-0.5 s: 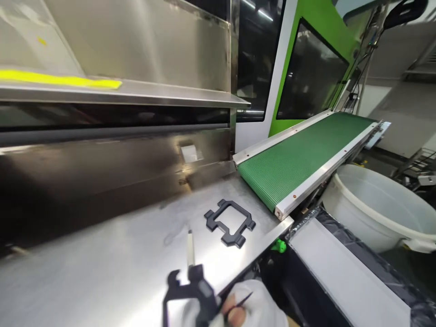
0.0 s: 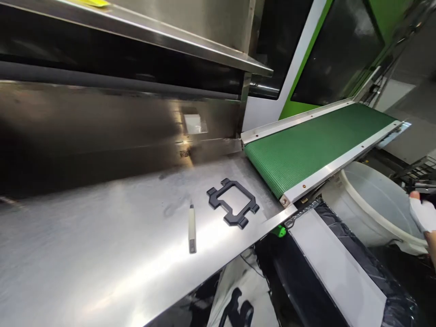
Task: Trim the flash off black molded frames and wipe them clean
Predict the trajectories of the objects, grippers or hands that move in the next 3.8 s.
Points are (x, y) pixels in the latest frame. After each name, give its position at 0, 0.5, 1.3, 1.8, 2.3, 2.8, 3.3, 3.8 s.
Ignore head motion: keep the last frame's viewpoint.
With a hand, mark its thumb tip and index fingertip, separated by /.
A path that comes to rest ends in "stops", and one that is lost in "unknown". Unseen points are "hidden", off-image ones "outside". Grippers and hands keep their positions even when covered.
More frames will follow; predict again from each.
slim cream-handled trimming knife: (192, 228) (192, 228) outside outside outside outside outside outside
right hand: (403, 192)/(403, 205) (209, 244)/(217, 250) unknown

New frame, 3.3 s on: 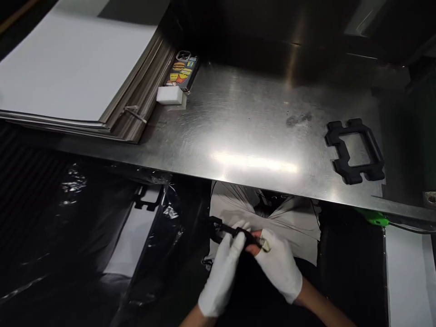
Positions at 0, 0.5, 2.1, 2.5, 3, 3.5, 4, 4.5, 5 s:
black molded frame: (235, 236) (237, 240) (211, 212) (252, 158) (257, 162) (240, 175) (236, 190) (239, 191) (214, 230)
slim cream-handled trimming knife: (263, 244) (260, 262) (326, 211) (257, 179) (273, 166) (304, 164) stops
left hand: (243, 231)/(247, 228) (259, 260)/(248, 265) (190, 207)/(195, 257) (252, 145)/(245, 178) (260, 149)/(253, 181) (228, 157)/(212, 194) (215, 176)/(204, 214) (219, 178)/(209, 217) (226, 285)/(224, 255)
right hand: (246, 244)/(248, 239) (262, 262)/(268, 277) (326, 217)/(321, 230) (268, 181)/(264, 177) (283, 173)/(278, 169) (284, 162)/(281, 148) (295, 168)/(268, 171) (286, 176)/(259, 185) (329, 163)/(323, 156)

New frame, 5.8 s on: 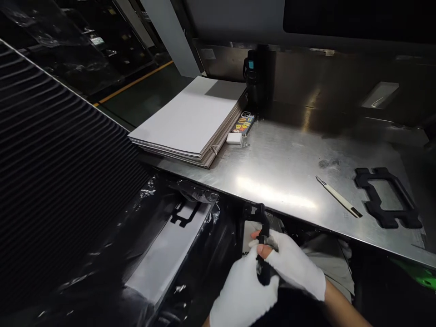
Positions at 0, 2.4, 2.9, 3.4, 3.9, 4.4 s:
black molded frame: (260, 241) (235, 259) (242, 256) (259, 263) (267, 268) (267, 262)
white sponge block: (234, 138) (232, 138) (257, 182) (274, 239) (275, 259) (276, 257)
left hand: (271, 274)/(271, 254) (251, 289)/(243, 280) (250, 293)/(249, 276) (262, 302)/(268, 285) (269, 309)/(274, 288) (268, 301)/(273, 284)
right hand: (257, 250)/(252, 242) (240, 147)/(238, 142) (257, 191)/(254, 187) (276, 254)/(266, 234) (283, 262)/(271, 245) (284, 261)/(273, 240)

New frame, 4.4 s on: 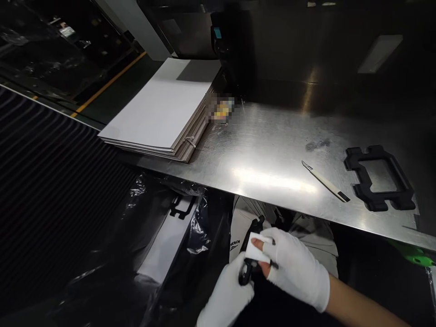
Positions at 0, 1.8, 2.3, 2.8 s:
black molded frame: (251, 253) (235, 240) (236, 245) (237, 244)
white sponge block: (259, 248) (236, 254) (234, 250) (235, 253)
left hand: (249, 290)/(256, 273) (245, 273)/(245, 261) stops
right hand: (265, 252)/(254, 233) (249, 269)/(232, 253) (247, 260)/(233, 244) (248, 264)/(233, 248)

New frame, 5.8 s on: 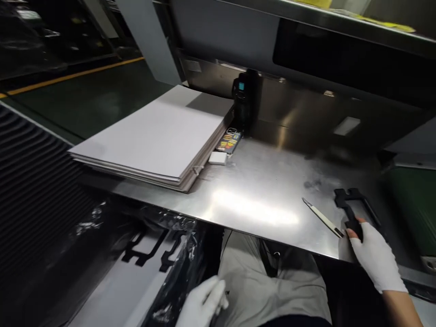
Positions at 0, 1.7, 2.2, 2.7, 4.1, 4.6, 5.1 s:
black molded frame: (357, 212) hidden (293, 293) (294, 293) (273, 303) (275, 296) (278, 288)
slim cream-handled trimming knife: hidden (292, 317) (292, 318) (291, 315) outside outside (314, 312)
right hand: (349, 226)/(352, 216) (290, 320)/outside (291, 322)/outside (292, 321)/outside outside outside (315, 323)/outside

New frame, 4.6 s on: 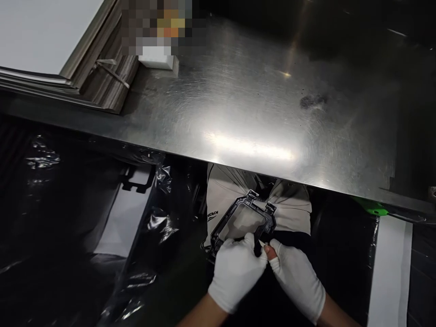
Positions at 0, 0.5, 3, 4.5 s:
black molded frame: (242, 222) (241, 217) (231, 200) (268, 141)
slim cream-handled trimming knife: (264, 244) (281, 232) (333, 199) (297, 135)
right hand: (266, 244)/(269, 261) (281, 238)/(283, 253) (333, 200)/(320, 202) (302, 142)/(302, 122)

